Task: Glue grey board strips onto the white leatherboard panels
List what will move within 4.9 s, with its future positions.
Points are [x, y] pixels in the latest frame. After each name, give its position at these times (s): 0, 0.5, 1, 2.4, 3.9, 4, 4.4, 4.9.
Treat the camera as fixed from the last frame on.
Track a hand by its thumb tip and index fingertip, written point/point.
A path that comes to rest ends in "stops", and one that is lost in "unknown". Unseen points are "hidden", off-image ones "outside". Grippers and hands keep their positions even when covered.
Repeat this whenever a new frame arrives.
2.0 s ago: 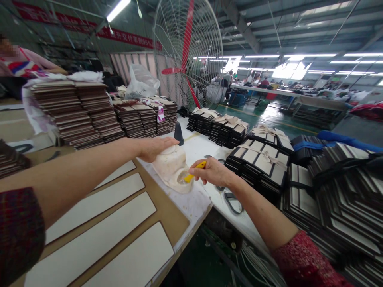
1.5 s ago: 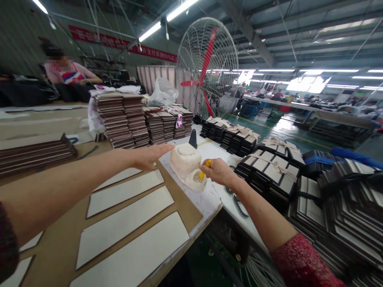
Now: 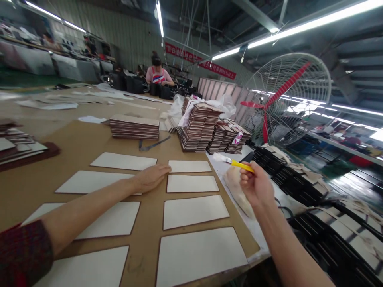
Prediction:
yellow-handled glue brush: [236, 163] [188, 158] [188, 159] [210, 155] hidden [219, 160] [204, 169] [188, 174]
left hand: [164, 175]/[172, 171] [163, 177]/[171, 171] [164, 177]/[170, 173] [163, 177]/[170, 174] [163, 178]/[169, 175] [163, 178]/[169, 175] [163, 184]/[168, 188] [161, 189]/[165, 193]
right hand: [249, 160]/[244, 164] [196, 150]/[193, 154] [192, 152]/[192, 154] [212, 149]/[211, 152] unknown

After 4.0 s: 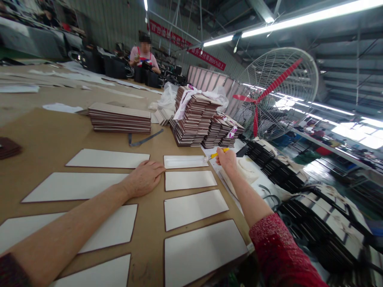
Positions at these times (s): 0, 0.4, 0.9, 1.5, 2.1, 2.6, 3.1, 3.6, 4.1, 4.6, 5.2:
yellow-handled glue brush: [217, 155] [204, 165] [187, 170] [213, 171] [219, 168] [189, 179] [213, 176] [226, 176] [215, 188] [198, 199] [206, 197]
left hand: [160, 175]/[166, 172] [161, 183]/[167, 186] [160, 188]/[164, 192] [160, 188]/[164, 192] [160, 189]/[165, 192] [160, 189]/[164, 193] [159, 189]/[163, 193] [160, 189]/[164, 193] [161, 209]/[164, 212] [161, 249]/[170, 232] [156, 252]/[168, 231]
right hand: [217, 147]/[217, 148] [212, 157]/[207, 161] [194, 161]/[191, 166] [215, 163]/[213, 168] [222, 162]/[220, 166] [194, 170]/[190, 174] [217, 169]/[215, 174] [228, 170]/[228, 177] [223, 181]/[218, 184] [203, 190]/[200, 195] [209, 189]/[207, 194]

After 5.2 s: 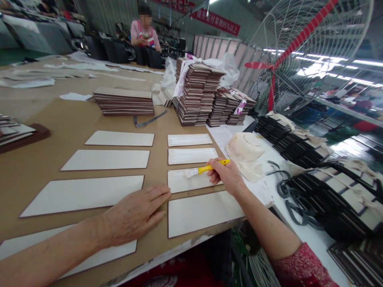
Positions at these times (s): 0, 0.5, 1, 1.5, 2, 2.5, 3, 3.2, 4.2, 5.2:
yellow-handled glue brush: [206, 168] [233, 168] [242, 166] [197, 180] [227, 176] [248, 175] [213, 196] [204, 200] [254, 198] [208, 219]
left hand: [162, 209]/[172, 196] [161, 211]/[172, 196] [162, 211]/[172, 196] [162, 211]/[171, 195] [160, 211]/[171, 195] [161, 209]/[171, 195] [160, 251]/[175, 239] [161, 253]/[172, 239] unknown
right hand: [209, 161]/[207, 166] [236, 162]/[235, 166] [246, 161]/[244, 164] [203, 171]/[200, 175] [230, 169]/[227, 173] [253, 168]/[249, 172] [224, 187]/[218, 192] [212, 191]/[207, 196] [259, 190]/[254, 195] [214, 209]/[210, 215]

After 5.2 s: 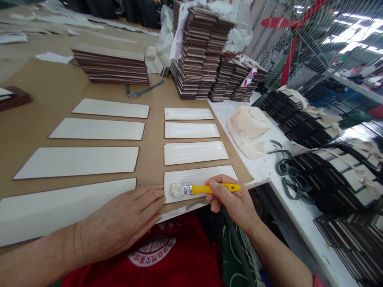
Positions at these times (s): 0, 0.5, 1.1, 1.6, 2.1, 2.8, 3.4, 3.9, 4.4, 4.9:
yellow-handled glue brush: [203, 189] [243, 186] [262, 184] [203, 189] [242, 177] [123, 86] [99, 85] [97, 92] [125, 94] [150, 96]
left hand: [158, 213]/[167, 202] [154, 213]/[165, 205] [153, 214]/[165, 205] [156, 213]/[166, 202] [157, 214]/[166, 202] [61, 116]/[81, 109] [63, 118]/[83, 115] stops
right hand: [210, 180]/[206, 186] [250, 178]/[244, 182] [269, 178]/[263, 180] [211, 180]/[205, 185] [252, 171]/[246, 173] [125, 75]/[124, 82] [101, 75]/[99, 80] [93, 80]/[95, 88] [118, 83]/[124, 88] [145, 85]/[149, 89]

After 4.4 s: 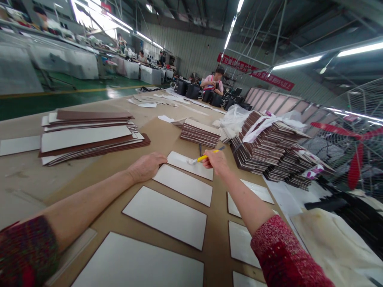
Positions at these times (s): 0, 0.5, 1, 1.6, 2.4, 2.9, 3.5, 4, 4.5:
yellow-handled glue brush: [203, 158] [221, 165] [206, 155] [188, 157] [223, 171] [209, 165] [181, 169] [188, 172] [219, 185]
left hand: [158, 164]/[168, 163] [157, 164]/[167, 163] [158, 163]/[167, 164] [157, 164]/[165, 166] [157, 164]/[164, 166] [151, 163]/[163, 163] [143, 183]/[156, 182] [141, 183]/[153, 184] [141, 184]/[153, 183]
right hand: [203, 150]/[203, 153] [222, 157]/[221, 160] [211, 150]/[208, 152] [189, 149]/[188, 155] [225, 165]/[224, 168] [214, 161]/[210, 161] [185, 162]/[182, 165] [189, 167]/[188, 171] [220, 178]/[220, 182]

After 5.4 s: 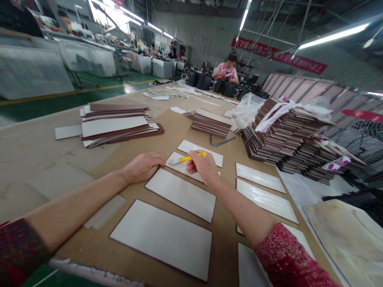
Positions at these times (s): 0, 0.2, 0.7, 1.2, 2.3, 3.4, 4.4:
yellow-handled glue brush: [188, 159] [190, 161] [218, 170] [234, 174] [266, 171] [259, 167] [293, 178]
left hand: [158, 164]/[165, 168] [158, 164]/[165, 168] [158, 164]/[164, 168] [158, 165]/[164, 168] [218, 174]/[228, 178] [225, 176]/[237, 180] [223, 176]/[236, 180]
right hand: [191, 153]/[188, 157] [191, 156]/[190, 159] [220, 165]/[217, 168] [234, 169]/[232, 174] [270, 165]/[269, 169] [260, 160]/[259, 163] [289, 173]/[291, 174]

